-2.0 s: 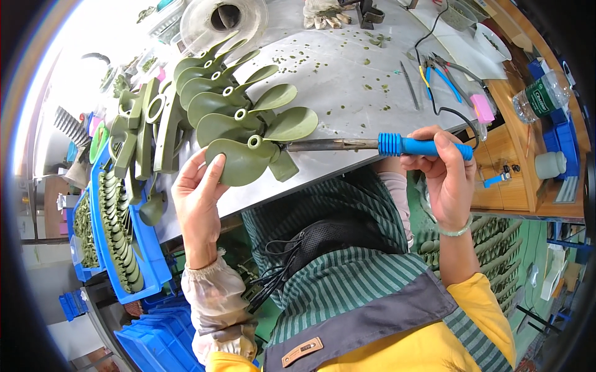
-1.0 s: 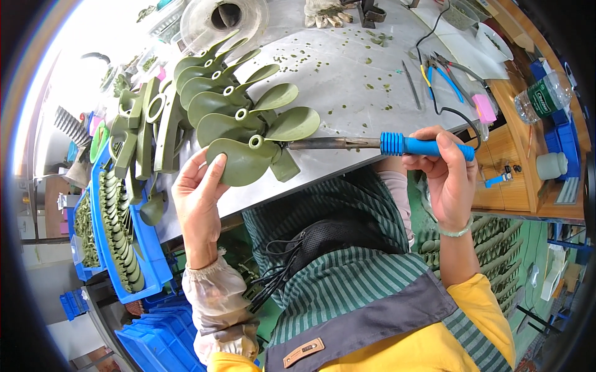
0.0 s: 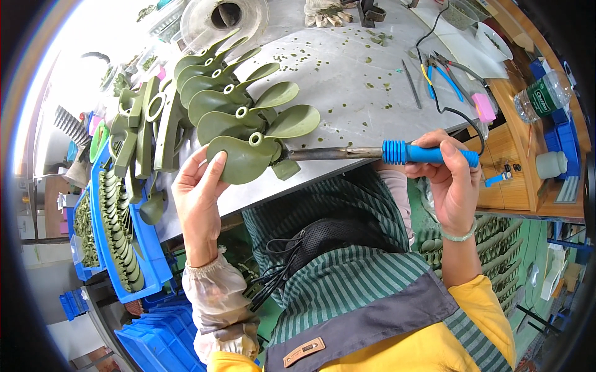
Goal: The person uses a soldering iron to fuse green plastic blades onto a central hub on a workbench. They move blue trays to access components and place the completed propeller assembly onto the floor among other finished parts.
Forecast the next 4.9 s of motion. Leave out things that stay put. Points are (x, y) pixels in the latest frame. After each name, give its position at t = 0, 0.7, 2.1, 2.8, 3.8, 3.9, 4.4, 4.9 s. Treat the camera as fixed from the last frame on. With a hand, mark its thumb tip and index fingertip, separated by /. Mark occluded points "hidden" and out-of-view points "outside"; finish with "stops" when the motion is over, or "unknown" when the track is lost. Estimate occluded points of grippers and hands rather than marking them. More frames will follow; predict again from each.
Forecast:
blue-handled soldering iron: (383, 153) (381, 143) (411, 139) (409, 134) (414, 122) (417, 122) (414, 127) (442, 91)
left hand: (219, 156)/(219, 143) (221, 157)/(218, 143) (222, 156)/(220, 143) (196, 153)/(196, 142) (194, 106)/(187, 101) (194, 107)/(186, 101) (196, 106)/(192, 102) (197, 112)/(190, 108)
right hand: (449, 143)/(422, 145) (446, 135)/(420, 135) (479, 135)/(454, 135) (481, 124)/(456, 124) (493, 115)/(467, 119) (500, 116)/(474, 121) (506, 122)/(479, 124) (495, 92)/(478, 93)

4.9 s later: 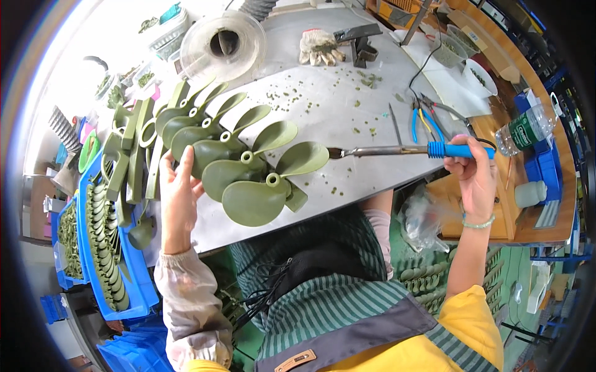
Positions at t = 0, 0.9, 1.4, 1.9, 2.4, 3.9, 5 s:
blue-handled soldering iron: (422, 150) (375, 32) stops
green plastic propeller assembly: (237, 149) (231, 156) (228, 166) (222, 134) (216, 141) hidden hidden
left hand: (190, 151)/(182, 143) (168, 180)/(144, 157) (184, 202)/(172, 181) (175, 177)/(172, 166) (177, 186)/(174, 176) (297, 202)/(296, 190) (361, 232)/(365, 220)
right hand: (474, 141)/(457, 142) (403, 25)/(397, 31) (427, 85)/(419, 89) (354, 169)/(347, 177) (309, 206)/(303, 210) (255, 173)/(272, 169) (252, 183)/(261, 171)

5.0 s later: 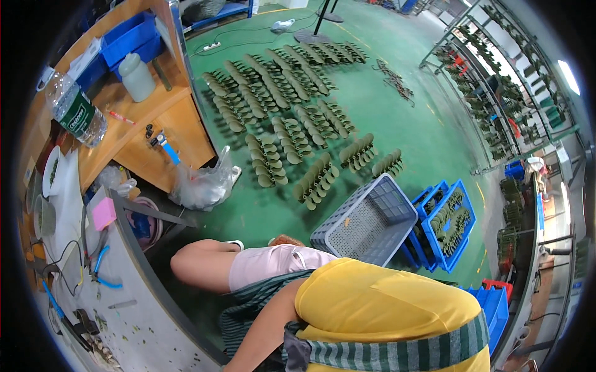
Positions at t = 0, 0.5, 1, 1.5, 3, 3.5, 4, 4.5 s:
green plastic propeller assembly: hidden hidden hidden (209, 272) (282, 172) (287, 189) (278, 187) (264, 179)
left hand: (216, 329)/(206, 320) (218, 321)/(207, 312) (233, 304)/(221, 294) (243, 314)/(229, 300) (297, 214)/(293, 206) (285, 223)/(292, 220) (286, 215)/(287, 208) (282, 213)/(276, 206)
right hand: outside outside outside/(214, 366) (273, 301)/(254, 286) (296, 204)/(296, 200) (300, 225)/(301, 220) (295, 232)/(296, 217) (289, 222)/(286, 207)

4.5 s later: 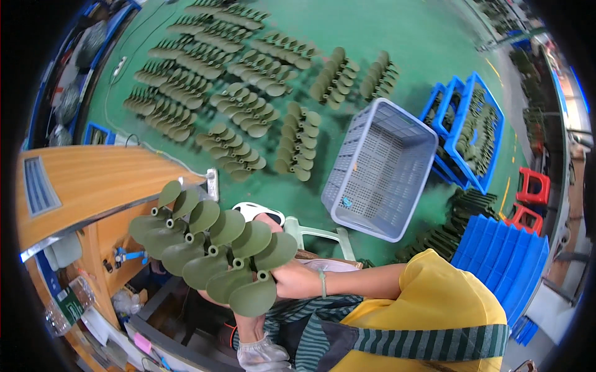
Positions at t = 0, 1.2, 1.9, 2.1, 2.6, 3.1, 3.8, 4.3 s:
green plastic propeller assembly: (212, 251) (137, 347) (112, 348) (110, 349) (112, 348) (114, 348) outside outside
left hand: (252, 280)/(244, 266) (210, 370)/(184, 365) outside outside outside outside outside outside
right hand: (265, 283)/(253, 267) (179, 342)/(166, 343) (108, 329)/(104, 324) (107, 330)/(104, 326) (107, 333)/(94, 319) (106, 329)/(103, 324) outside outside

